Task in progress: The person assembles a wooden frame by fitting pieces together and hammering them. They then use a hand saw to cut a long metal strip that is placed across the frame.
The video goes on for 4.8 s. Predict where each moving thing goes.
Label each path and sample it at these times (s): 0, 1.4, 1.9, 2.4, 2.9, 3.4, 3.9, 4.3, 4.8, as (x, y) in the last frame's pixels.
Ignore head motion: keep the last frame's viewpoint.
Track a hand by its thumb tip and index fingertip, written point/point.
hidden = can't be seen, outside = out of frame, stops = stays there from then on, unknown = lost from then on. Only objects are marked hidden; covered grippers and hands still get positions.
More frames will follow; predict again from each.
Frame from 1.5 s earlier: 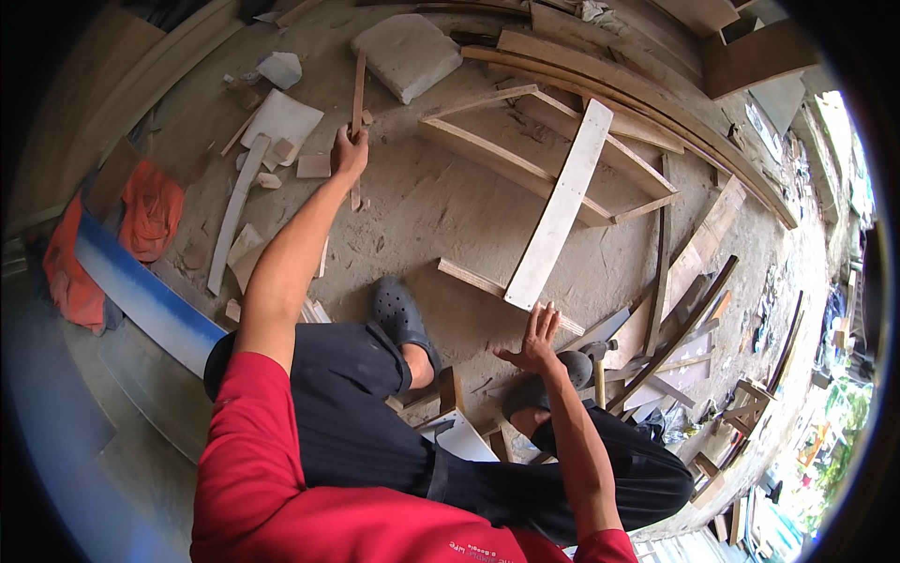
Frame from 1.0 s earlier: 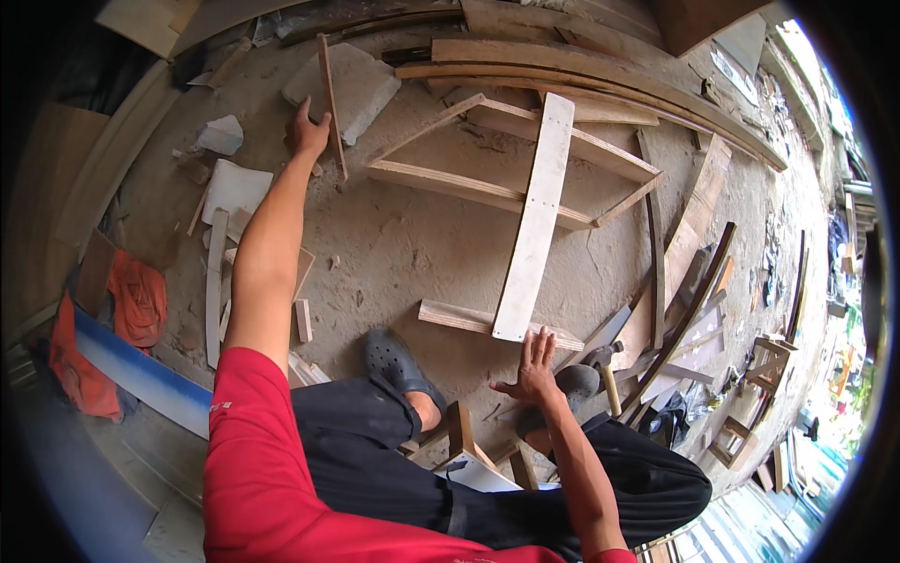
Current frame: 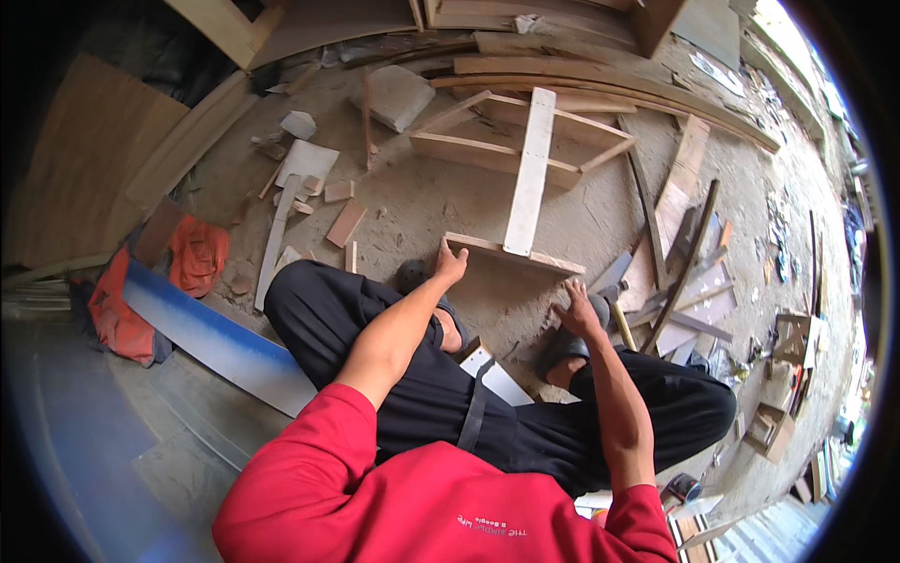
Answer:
long dark wooden strip: (686, 270) (690, 270) (693, 243) (626, 227) (628, 269) (682, 290) (709, 280) stops
left hand: (467, 250)/(441, 237) (513, 259)/(480, 227) (534, 254)/(507, 215) (557, 261)/(547, 235) (547, 277)/(542, 251) (632, 329)/(615, 326) unknown
right hand: (552, 307)/(568, 279) (654, 346)/(649, 351) (693, 278)/(684, 280) (625, 248)/(621, 238) (632, 280)/(628, 280) (643, 353)/(634, 354) (795, 516)/(793, 511) (813, 498)/(810, 494) unknown

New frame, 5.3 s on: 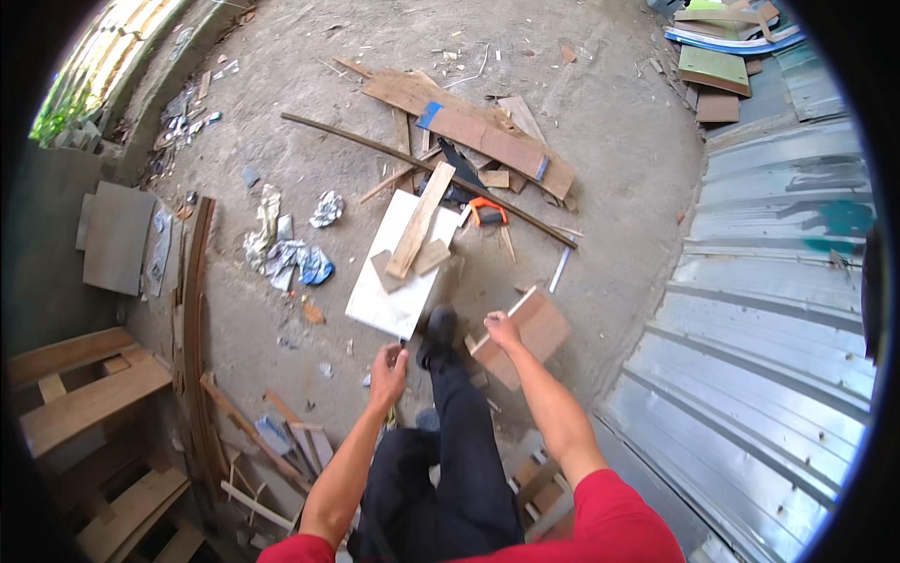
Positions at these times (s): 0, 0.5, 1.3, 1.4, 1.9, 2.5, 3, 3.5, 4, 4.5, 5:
hand saw with orange handle: (475, 197) (475, 197) (492, 267) (499, 284) (342, 430) (264, 536) (274, 550) (260, 559) outside (301, 539) (297, 522)
left hand: (406, 354)/(398, 346) (444, 297)/(410, 281) (437, 317)/(398, 305) (439, 337)/(402, 323) (313, 509)/(309, 502) outside outside outside outside (316, 539)/(318, 537) (316, 497)/(309, 492)
right hand: (487, 320)/(489, 316) (484, 236)/(487, 219) (486, 277)/(495, 281) (493, 293)/(501, 300) (340, 454)/(356, 449) (271, 550)/(276, 547) (277, 560)/(281, 557) outside outside (305, 544)/(310, 547) (297, 533)/(305, 531)

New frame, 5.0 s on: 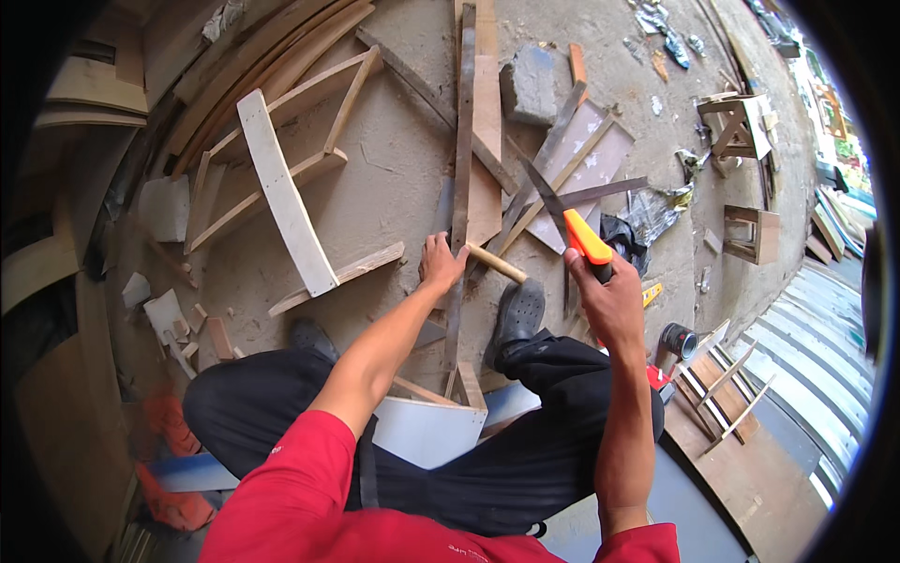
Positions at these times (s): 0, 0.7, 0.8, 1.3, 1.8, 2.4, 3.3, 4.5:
wooden frame with white slat: (283, 194) (283, 194) (282, 186) (275, 185) (230, 117) stops
long dark wooden strip: (463, 183) (463, 183) (463, 183) (463, 183) (463, 183) (463, 183) (452, 186) (350, 306)
hand saw with orange handle: (574, 228) (513, 273) (483, 267) (492, 251) (497, 255) (501, 249) (606, 275) (457, 177)
left hand: (466, 247)/(443, 234) (346, 202)/(312, 197) (319, 203)/(276, 214) (314, 208)/(294, 226) (265, 120)/(246, 147) (258, 115)/(241, 139) (459, 213)/(434, 199) (333, 287)/(317, 272)
right hand: (571, 256)/(580, 265) (516, 316)/(532, 305) (492, 312)/(507, 296) (499, 296)/(523, 302) (507, 299)/(528, 302) (505, 292)/(526, 299) (599, 318)/(606, 321) (428, 257)/(446, 234)

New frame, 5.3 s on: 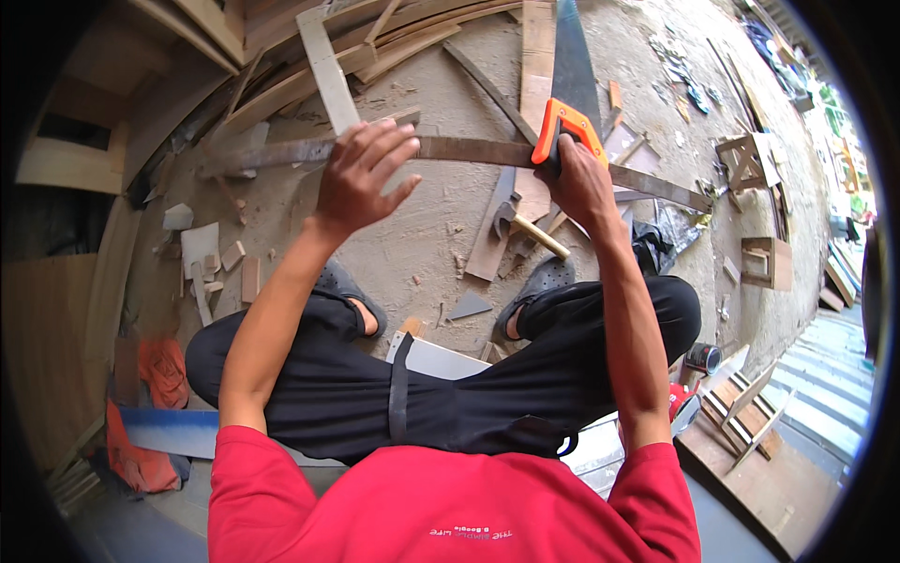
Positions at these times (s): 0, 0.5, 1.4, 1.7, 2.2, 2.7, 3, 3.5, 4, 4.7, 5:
long dark wooden strip: (471, 149) (608, 149) (628, 142) (628, 148) (632, 147) (639, 146) (636, 121) (568, 27) (445, 31) (532, 99) (570, 149)
hand saw with orange handle: (571, 113) (669, 153) (681, 183) (677, 183) (681, 183) (686, 187) (688, 168) (649, 111) (565, 77) (611, 147) (625, 202)
claw hammer with wooden handle: (527, 227) (526, 227) (451, 181) stops
short grey-brown wooden batten: (492, 93) (492, 93) (485, 115) (443, 121) stops
long wide plywood plank: (534, 106) (534, 106) (534, 106) (534, 106) (534, 106) (554, 119) (548, 113) (387, 87) (165, 276) (185, 318) hidden
left hand: (416, 177)/(418, 149) (503, 224)/(484, 215) (517, 167)/(476, 156) (454, 188)/(432, 168) (539, 178)/(500, 163) (535, 139)/(521, 136) (530, 119)/(523, 133) (384, 130)/(345, 141) (178, 319)/(166, 335) (401, 201)/(387, 191) (509, 223)/(491, 212)
right hand: (542, 167)/(563, 156) (631, 190)/(651, 181) (650, 210)/(666, 208) (649, 212)/(664, 210) (650, 212)/(665, 209) (654, 212)/(669, 211) (656, 197)/(672, 196) (621, 140)/(636, 135) (544, 120)/(560, 111) (582, 182)/(600, 176) (597, 231)/(613, 225)

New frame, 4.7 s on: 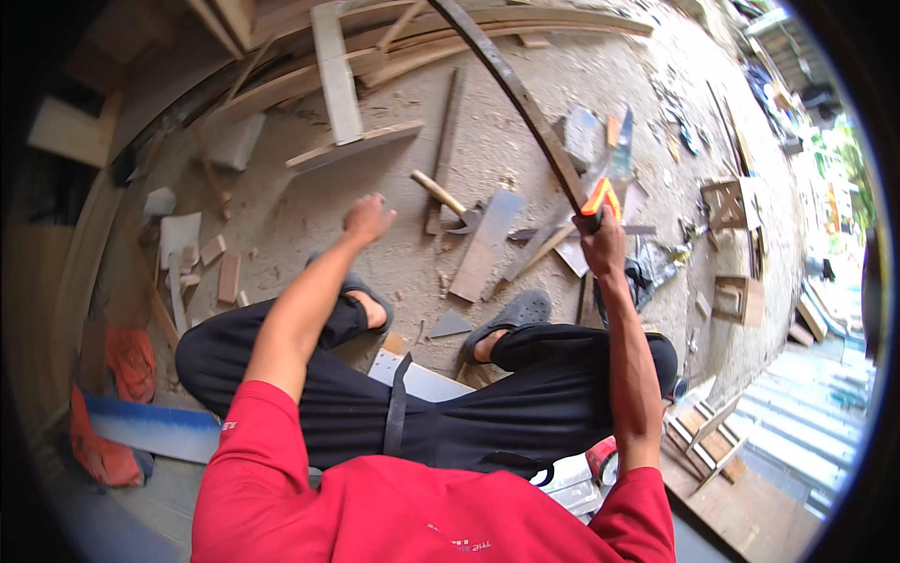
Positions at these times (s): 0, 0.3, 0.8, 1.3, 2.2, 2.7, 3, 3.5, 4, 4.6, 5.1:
long dark wooden strip: (541, 134) (561, 185) (598, 208) (630, 212) (654, 209) (685, 228) (691, 243) (676, 235) (680, 230) (658, 219) (676, 247)
hand saw with orange handle: (607, 187) (611, 238) (629, 259) (652, 247) (662, 245) (691, 253) (696, 263) (681, 259) (685, 255) (667, 243) (689, 256)
small grey-blue board: (487, 245) (489, 240) (495, 230) (495, 230) (495, 230) (495, 230) (495, 230) (495, 230) (495, 230) (490, 238) (585, 246)
bunch of thin wooden slats: (541, 242) (541, 242) (541, 242) (557, 220) (510, 154) (605, 201) (625, 247) (606, 304) stops
pink panel with orange-brown back: (598, 236) (598, 236) (598, 236) (598, 236) (598, 236) (598, 236) (598, 236) (590, 218) (648, 230) (658, 236) (658, 236)
left hand: (392, 216)/(379, 203) (495, 248)/(478, 235) (539, 258)/(526, 223) (543, 248)/(534, 225) (519, 165)/(499, 147) (606, 226)/(588, 202) (615, 274)/(607, 248) (567, 228)/(550, 213) (629, 279)/(631, 262) (485, 274)/(459, 239) (575, 287)/(553, 245)
right hand: (576, 218)/(593, 214) (582, 264)/(597, 259) (598, 273)/(611, 276) (623, 257)/(633, 262) (637, 249)/(646, 258) (667, 250)/(673, 261) (672, 260)/(678, 271) (661, 261)/(668, 269) (662, 257)/(668, 267) (644, 250)/(654, 254) (666, 261)/(673, 269)

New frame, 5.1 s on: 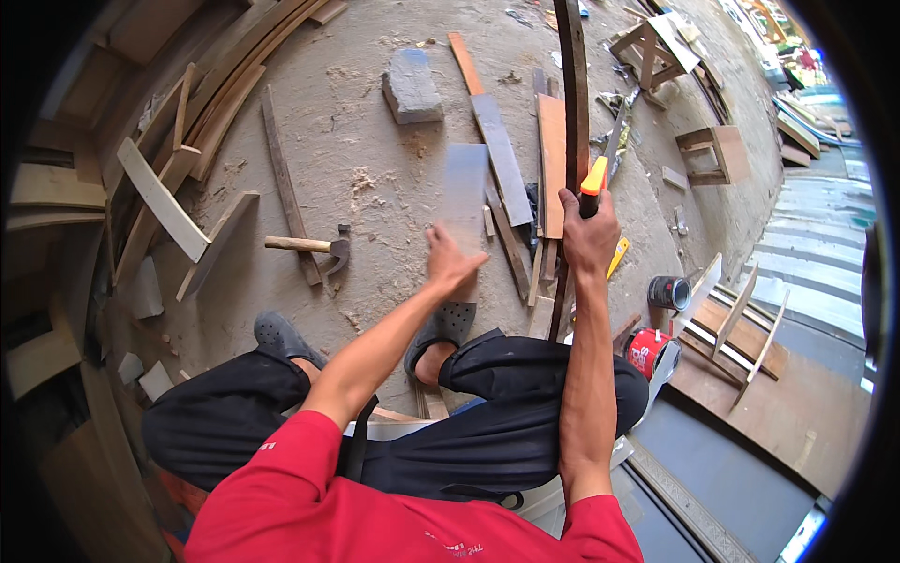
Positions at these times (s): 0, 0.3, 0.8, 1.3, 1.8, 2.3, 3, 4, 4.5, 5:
long dark wooden strip: (577, 162) (589, 167) (515, 141) (495, 124) (517, 135) (595, 136) (582, 149) (671, 225) (684, 209) (698, 217)
hand saw with orange handle: (602, 166) (612, 178) (556, 180) (535, 167) (551, 168) (620, 152) (613, 158) (693, 253) (705, 249) (712, 241)
claw hammer with wooden handle: (311, 246) (311, 246) (311, 246) (318, 246) (340, 247) (515, 259) (545, 287) (520, 307) (535, 320) (532, 327)
short grey-brown wooden batten: (285, 183) (285, 183) (285, 183) (279, 178) (347, 153) (549, 183) (564, 257) (594, 273) (615, 279) (615, 279)
small grey-blue board: (460, 218) (545, 286) (573, 295) stops
left hand: (485, 258)/(440, 222) (520, 271)/(508, 249) (319, 241)/(299, 259) (318, 237)/(306, 252) (348, 238)/(339, 245) (524, 254)/(512, 245) (562, 288)/(548, 294) (541, 310)/(514, 316) (527, 301)/(541, 314) (544, 298)/(543, 308)
right hand: (567, 191)/(587, 194) (575, 201)/(594, 204) (531, 217)/(551, 207) (513, 206)/(533, 194) (522, 200)/(542, 192) (577, 176)/(599, 179) (572, 192)/(595, 197) (655, 281)/(675, 284) (672, 275)/(691, 274) (680, 258)/(696, 259)

